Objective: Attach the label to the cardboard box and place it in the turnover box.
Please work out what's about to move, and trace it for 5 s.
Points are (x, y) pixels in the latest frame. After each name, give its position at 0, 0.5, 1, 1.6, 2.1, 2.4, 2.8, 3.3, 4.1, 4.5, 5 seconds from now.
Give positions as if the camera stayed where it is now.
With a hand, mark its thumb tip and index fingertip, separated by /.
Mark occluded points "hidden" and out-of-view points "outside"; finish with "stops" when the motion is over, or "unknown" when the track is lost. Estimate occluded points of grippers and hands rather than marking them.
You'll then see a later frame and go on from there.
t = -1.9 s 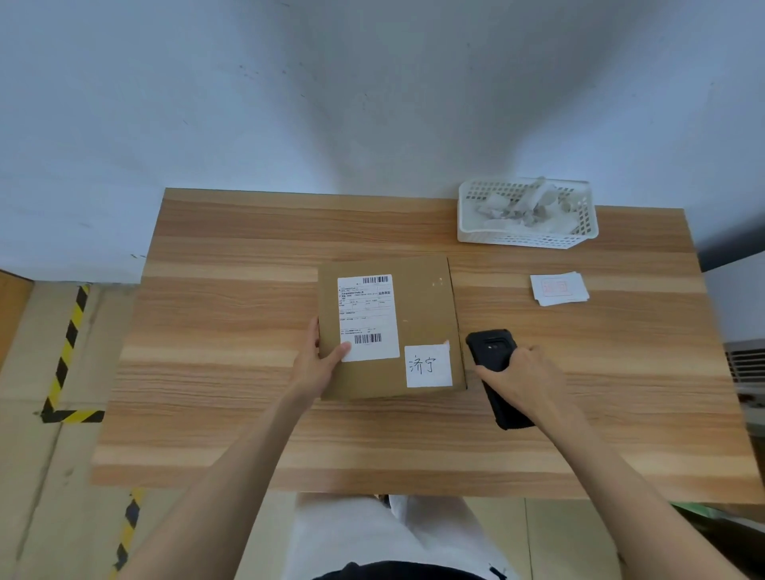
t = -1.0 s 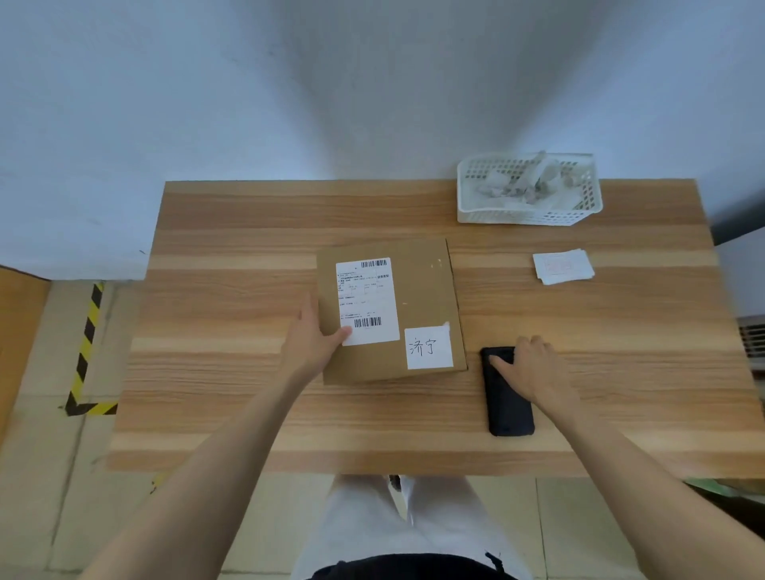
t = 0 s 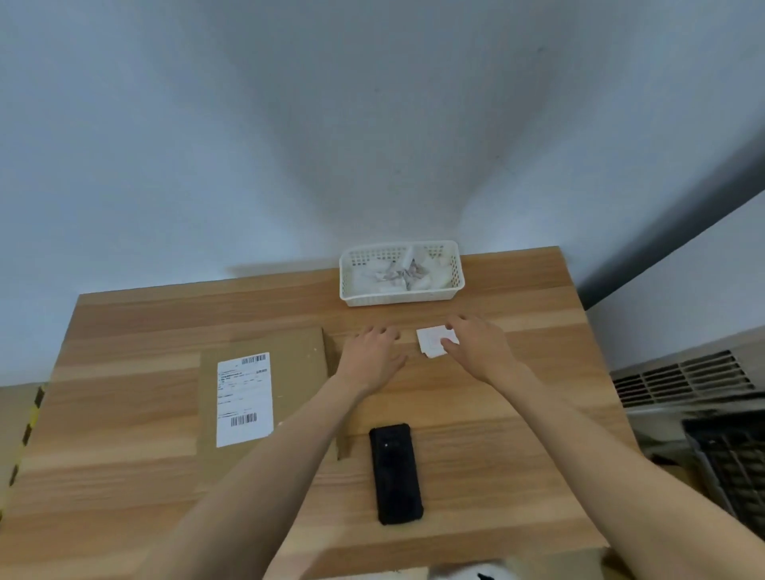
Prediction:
white label with red characters: (438, 340) (438, 340) (441, 336) (439, 331) (433, 305) (411, 307) (342, 317) (401, 262) (514, 230) (593, 238) (567, 267)
left hand: (406, 351)/(396, 335) (422, 338)/(413, 324) (422, 339)/(416, 327) (418, 323)/(417, 335) (410, 297)/(411, 313) (376, 293)/(389, 301) (281, 294)/(302, 298) (317, 241)/(346, 250) (434, 203)/(407, 148) (596, 263)/(586, 245) (548, 272)/(535, 260)
right hand: (444, 335)/(451, 330) (464, 332)/(464, 319) (460, 332)/(458, 317) (458, 320)/(460, 322) (455, 299)/(457, 298) (442, 304)/(442, 311) (409, 316)/(401, 325) (496, 280)/(481, 290) (593, 267)/(580, 276) (613, 255)/(595, 272) (576, 275)/(564, 285)

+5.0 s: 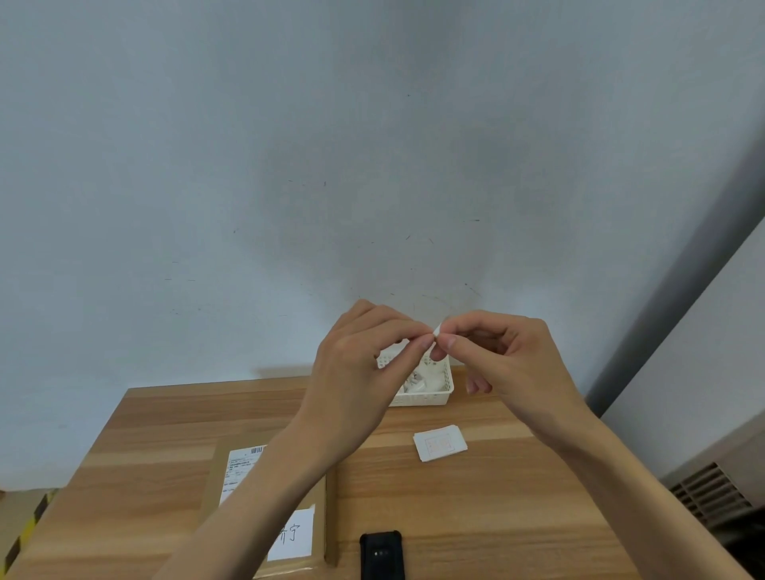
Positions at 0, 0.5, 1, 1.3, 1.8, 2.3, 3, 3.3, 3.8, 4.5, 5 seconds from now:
white label with red characters: (435, 332) (432, 335) (428, 336) (428, 336) (435, 327) (433, 334) (420, 338) (431, 350) (422, 346) (371, 338) (347, 367)
white label backing paper: hidden hidden hidden hidden hidden hidden hidden hidden (429, 372) (441, 349) (430, 376)
left hand: (425, 335)/(427, 332) (422, 338)/(421, 338) (421, 342)/(421, 340) (420, 343)/(427, 345) (424, 344)/(427, 349) (423, 347)/(429, 354) (429, 351)/(431, 359) (435, 351)/(437, 354) (402, 343)/(406, 356) (329, 334)/(337, 344) (335, 363)/(343, 373)
right hand: (445, 339)/(438, 343) (440, 344)/(431, 351) (436, 347)/(426, 356) (434, 345)/(424, 352) (435, 351)/(431, 361) (435, 353)/(437, 362) (438, 354)/(432, 366) (437, 354)/(428, 360) (444, 352)/(439, 363) (476, 355)/(473, 367) (432, 361)/(428, 371)

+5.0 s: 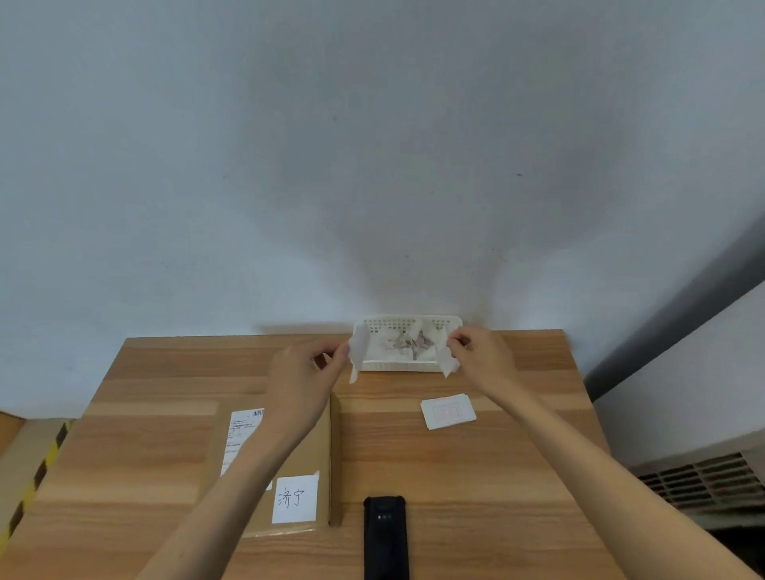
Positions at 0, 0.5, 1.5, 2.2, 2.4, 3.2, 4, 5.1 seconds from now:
white label with red characters: (357, 350) (344, 366) (358, 389) (338, 366) (357, 367) (394, 386) (280, 425) (304, 401)
white label backing paper: (447, 354) (394, 335) (408, 337) (391, 338) stops
left hand: (344, 345)/(352, 357) (334, 366)/(342, 376) (343, 388)/(347, 398) (328, 373)/(330, 381) (349, 370)/(348, 379) (361, 397)/(360, 391) (247, 429)/(248, 436) (281, 402)/(280, 406)
right hand: (451, 340)/(446, 350) (403, 329)/(401, 335) (412, 326)/(407, 333) (378, 335)/(385, 343) (362, 355)/(371, 369) (415, 385)/(408, 394) (309, 419)/(306, 433) (327, 395)/(327, 405)

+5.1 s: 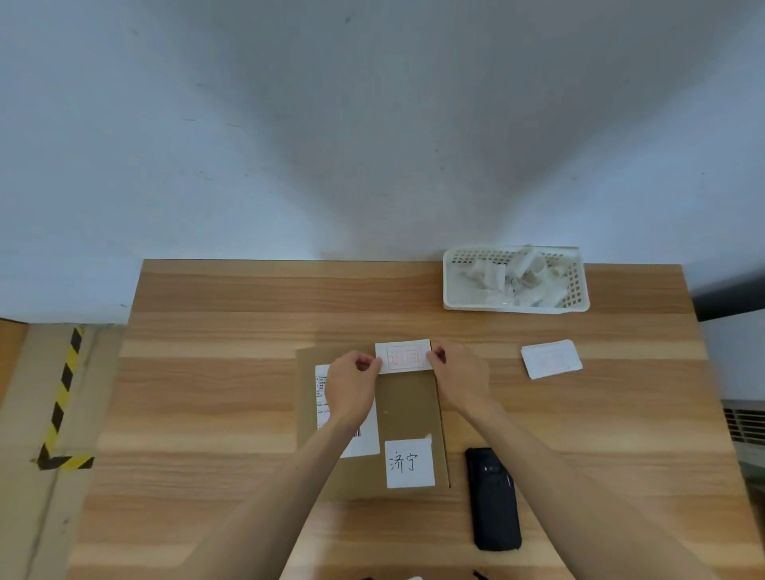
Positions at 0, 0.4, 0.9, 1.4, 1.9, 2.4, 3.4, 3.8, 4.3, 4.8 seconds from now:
brown cardboard box: (372, 420) (372, 420) (372, 420) (372, 420) (371, 421) (371, 420) outside hidden outside outside
white label with red characters: (404, 356) (403, 356) (404, 357) (404, 356) (403, 356) (403, 355) outside hidden hidden outside
left hand: (377, 357)/(376, 362) (377, 360)/(373, 364) (377, 345)/(362, 359) (374, 370)/(358, 364) (330, 434)/(292, 402) (322, 437)/(312, 411) outside outside outside outside
right hand: (432, 350)/(432, 362) (432, 352)/(440, 365) (426, 339)/(435, 356) (428, 362)/(432, 364) (419, 416)/(446, 388) (415, 423)/(427, 392) outside unknown

